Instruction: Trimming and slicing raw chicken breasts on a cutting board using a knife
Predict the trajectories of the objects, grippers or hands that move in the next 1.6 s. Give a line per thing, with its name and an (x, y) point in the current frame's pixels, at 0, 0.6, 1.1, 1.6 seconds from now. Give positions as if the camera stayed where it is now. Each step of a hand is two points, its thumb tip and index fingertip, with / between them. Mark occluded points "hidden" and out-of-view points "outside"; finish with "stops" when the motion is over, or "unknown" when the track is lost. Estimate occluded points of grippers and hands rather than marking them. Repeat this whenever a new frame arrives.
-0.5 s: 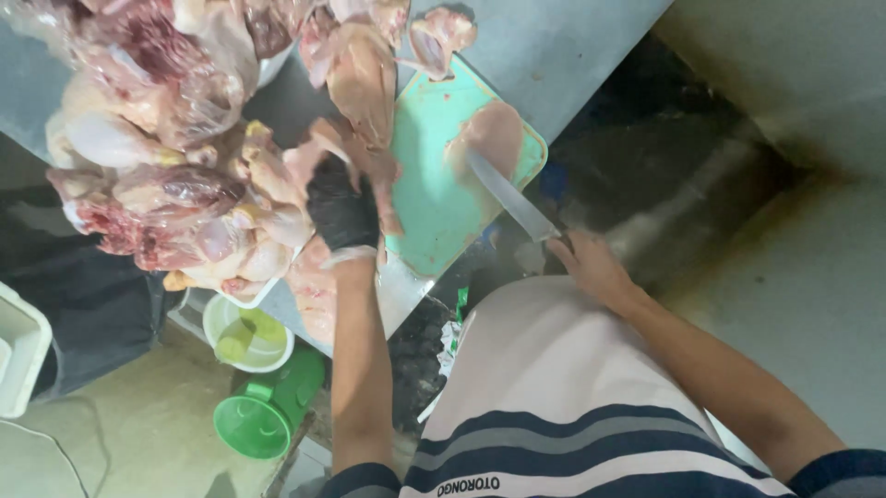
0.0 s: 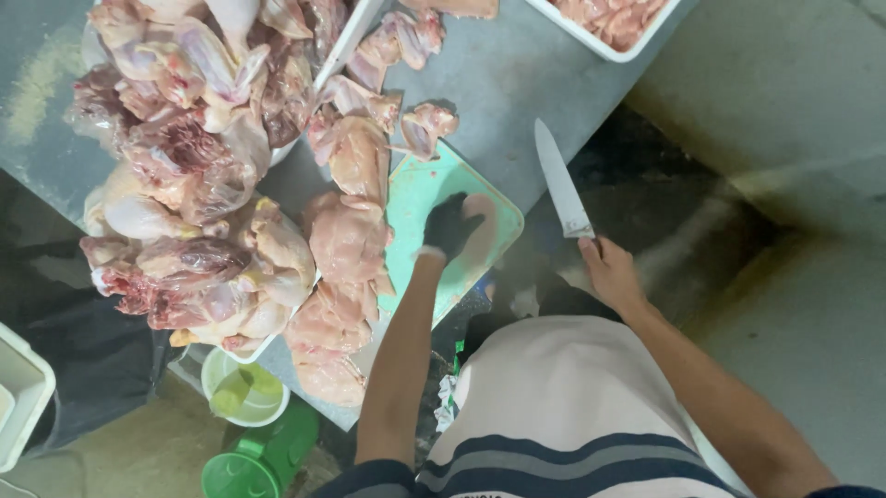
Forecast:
large kitchen knife: (565, 191) (561, 174) (587, 163) (581, 159)
smooth chicken breast fillet: (478, 230) (340, 234) stops
large raw chicken breast: (454, 6) (454, 6) outside outside
left hand: (484, 213)/(464, 194) (456, 38)/(410, 35) outside outside
right hand: (585, 241)/(586, 264) (584, 219)/(588, 242) (611, 212)/(614, 231) (607, 206)/(614, 227)

